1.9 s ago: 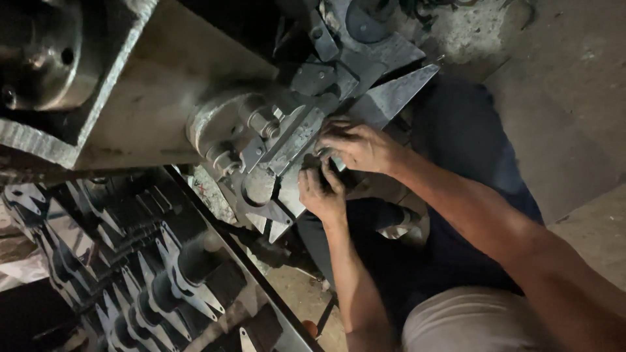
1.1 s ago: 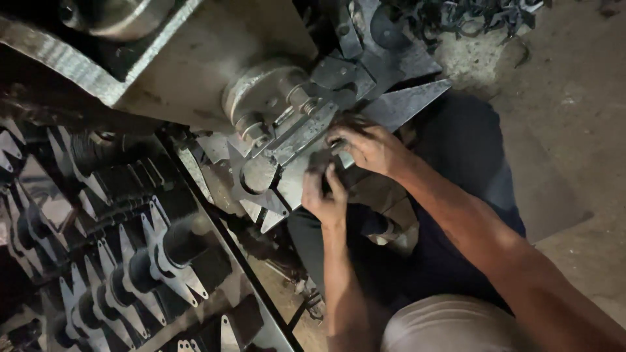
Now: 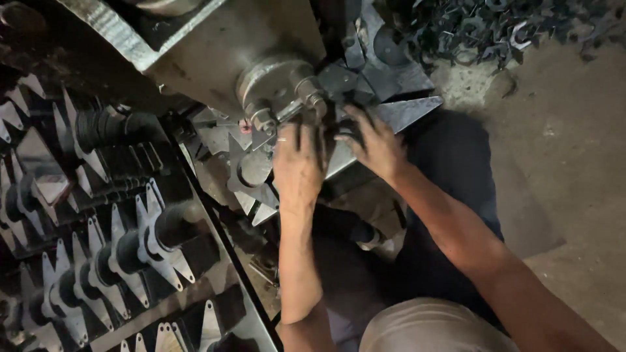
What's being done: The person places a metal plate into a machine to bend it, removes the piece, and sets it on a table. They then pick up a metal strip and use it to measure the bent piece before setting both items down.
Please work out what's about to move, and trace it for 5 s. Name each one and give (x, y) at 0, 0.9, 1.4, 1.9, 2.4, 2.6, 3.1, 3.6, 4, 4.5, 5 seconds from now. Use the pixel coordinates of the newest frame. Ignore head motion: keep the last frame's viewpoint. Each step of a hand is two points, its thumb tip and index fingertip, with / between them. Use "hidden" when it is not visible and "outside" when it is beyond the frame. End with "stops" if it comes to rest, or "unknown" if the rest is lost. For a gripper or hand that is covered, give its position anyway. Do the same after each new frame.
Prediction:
flat metal plate with semicircular notch: (331, 122) (317, 135) (311, 133) (310, 141) (310, 141) (309, 140) (308, 136) (309, 134) (307, 132) (309, 137) (325, 123)
left hand: (324, 140)/(312, 118) (305, 162)/(295, 143) (300, 150)/(300, 155) (297, 152)/(294, 155) (299, 172)/(282, 166) (305, 177)/(289, 168) (291, 176)/(290, 164) (292, 169)/(285, 160) (292, 168)/(284, 160) (291, 169)/(284, 162) (233, 190)/(213, 191)
right hand: (342, 138)/(348, 105) (342, 145)/(340, 127) (340, 155)/(336, 126) (341, 153)/(338, 132) (349, 142)/(344, 126) (341, 144)/(338, 127) (348, 135)/(337, 122) (346, 134)/(339, 120) (343, 133)/(338, 119) (344, 133)/(341, 122) (335, 133)/(344, 125)

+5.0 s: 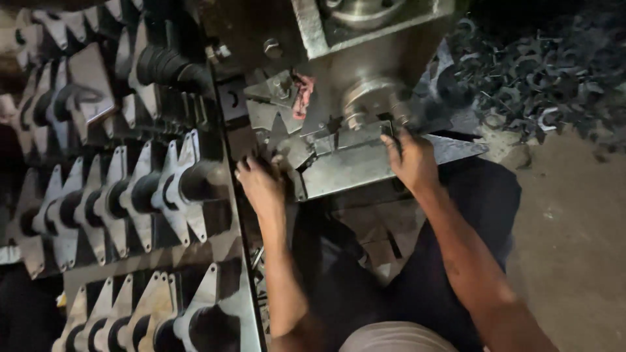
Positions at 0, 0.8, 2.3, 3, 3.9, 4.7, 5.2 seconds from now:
flat metal plate with semicircular notch: (272, 161) (328, 159) (362, 152) (340, 144) (360, 147) (372, 132) (381, 126)
left hand: (269, 158)/(250, 153) (320, 172)/(312, 174) (340, 184)/(329, 172) (339, 150)/(340, 159) (351, 161)/(350, 154) (360, 160)/(362, 150) (356, 144)/(364, 128)
right hand: (384, 137)/(392, 133) (365, 196)/(369, 212) (398, 147)/(376, 163) (392, 173)/(383, 179) (359, 155)/(350, 142) (367, 130)/(377, 98) (393, 144)/(404, 119)

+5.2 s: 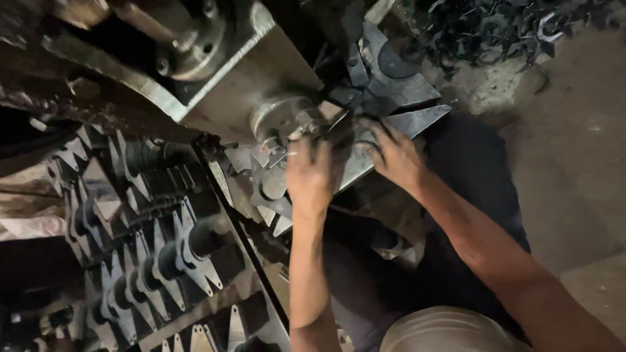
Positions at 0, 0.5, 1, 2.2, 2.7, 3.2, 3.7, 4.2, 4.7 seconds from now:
flat metal plate with semicircular notch: (337, 137) (326, 134) (333, 143) (414, 99) hidden hidden hidden hidden hidden
flat metal plate with semicircular notch: (259, 196) (259, 196) (259, 196) (268, 199) (254, 200) (324, 185) (314, 182) stops
left hand: (328, 158)/(327, 141) (317, 170)/(306, 167) (314, 169)/(310, 166) (265, 200)/(261, 208) (260, 194)/(248, 197) (316, 176)/(325, 187) (328, 191)/(326, 192) (322, 190)/(323, 191) (331, 195)/(325, 193)
right hand: (363, 144)/(363, 118) (354, 145)/(352, 124) (361, 136)/(364, 131) (429, 82)/(427, 91) (338, 199)/(346, 195) (350, 187)/(349, 196) (343, 182)/(345, 192) (340, 181)/(344, 192) (347, 177)/(349, 188)

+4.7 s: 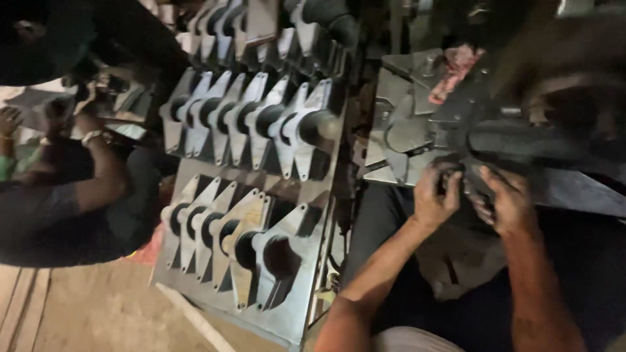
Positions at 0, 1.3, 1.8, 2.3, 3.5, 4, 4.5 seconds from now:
flat metal plate with semicircular notch: (462, 152) (498, 140) (495, 142) (515, 134) (511, 125) (514, 135) (517, 135)
left hand: (457, 173)/(454, 167) (477, 147)/(481, 144) (484, 150)/(483, 146) (490, 148)/(487, 142) (465, 142)/(458, 136) (468, 141)/(467, 136) (471, 143)/(469, 137)
right hand: (486, 169)/(473, 180) (513, 151)/(514, 133) (502, 157)/(504, 136) (514, 138)/(545, 100) (533, 155)/(543, 138) (543, 147)/(551, 141) (543, 151)/(559, 148)

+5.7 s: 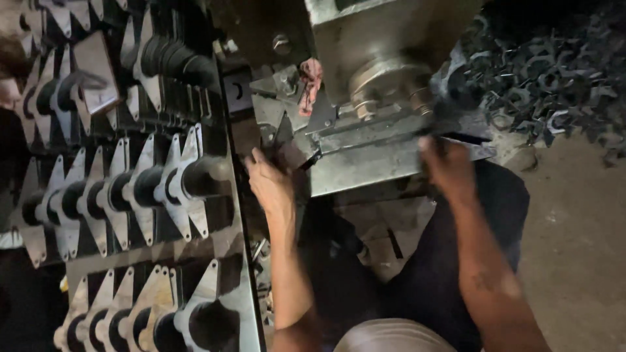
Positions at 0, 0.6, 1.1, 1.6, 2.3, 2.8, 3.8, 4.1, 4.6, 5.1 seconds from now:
flat metal plate with semicircular notch: (277, 154) (345, 164) (339, 162) (350, 164) (355, 155) (369, 145) (374, 149) (372, 139) (424, 116) (395, 128)
left hand: (279, 162)/(253, 156) (351, 161)/(344, 158) (347, 173)/(346, 170) (346, 178)/(344, 173) (343, 152)/(345, 153) (345, 165)/(345, 159) (350, 163)/(350, 159) (351, 165)/(349, 162) (389, 140)/(402, 111) (368, 155)/(353, 147)
right hand: (425, 142)/(428, 162) (372, 182)/(367, 193) (370, 169)/(368, 181) (369, 160)/(367, 173) (400, 155)/(401, 156) (375, 155)/(368, 144) (371, 159)/(364, 145) (367, 150)/(366, 125) (411, 131)/(425, 113) (391, 147)/(408, 121)

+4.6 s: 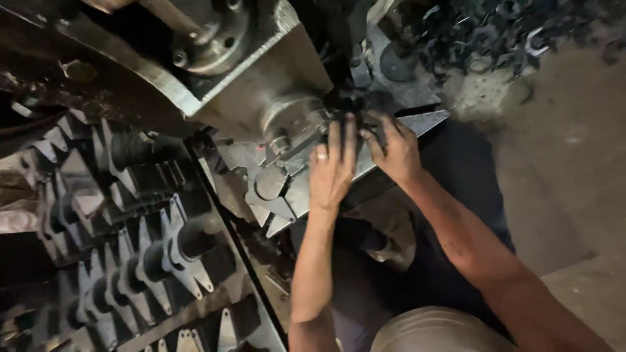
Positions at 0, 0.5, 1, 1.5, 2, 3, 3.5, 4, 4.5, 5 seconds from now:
flat metal plate with semicircular notch: (352, 125) (339, 140) (317, 141) (325, 145) (323, 146) (397, 144) hidden hidden hidden hidden
flat metal plate with semicircular notch: (253, 197) (253, 197) (253, 197) (253, 197) (253, 197) (250, 206) (257, 204) (303, 206) (324, 174) (313, 168)
left hand: (348, 146)/(348, 117) (334, 165)/(318, 161) (309, 179)/(302, 175) (309, 175)/(303, 176) (310, 175)/(305, 176) (258, 205)/(229, 215) (258, 203)/(252, 213) (286, 208)/(271, 207) (333, 186)/(329, 186) (327, 188)/(324, 187)
right hand: (366, 130)/(371, 111) (352, 151)/(357, 124) (353, 148)/(353, 133) (357, 145)/(354, 132) (355, 144)/(355, 132) (408, 124)/(413, 122) (339, 194)/(344, 178) (356, 193)/(367, 187) (355, 187)/(362, 193) (344, 177)/(346, 183)

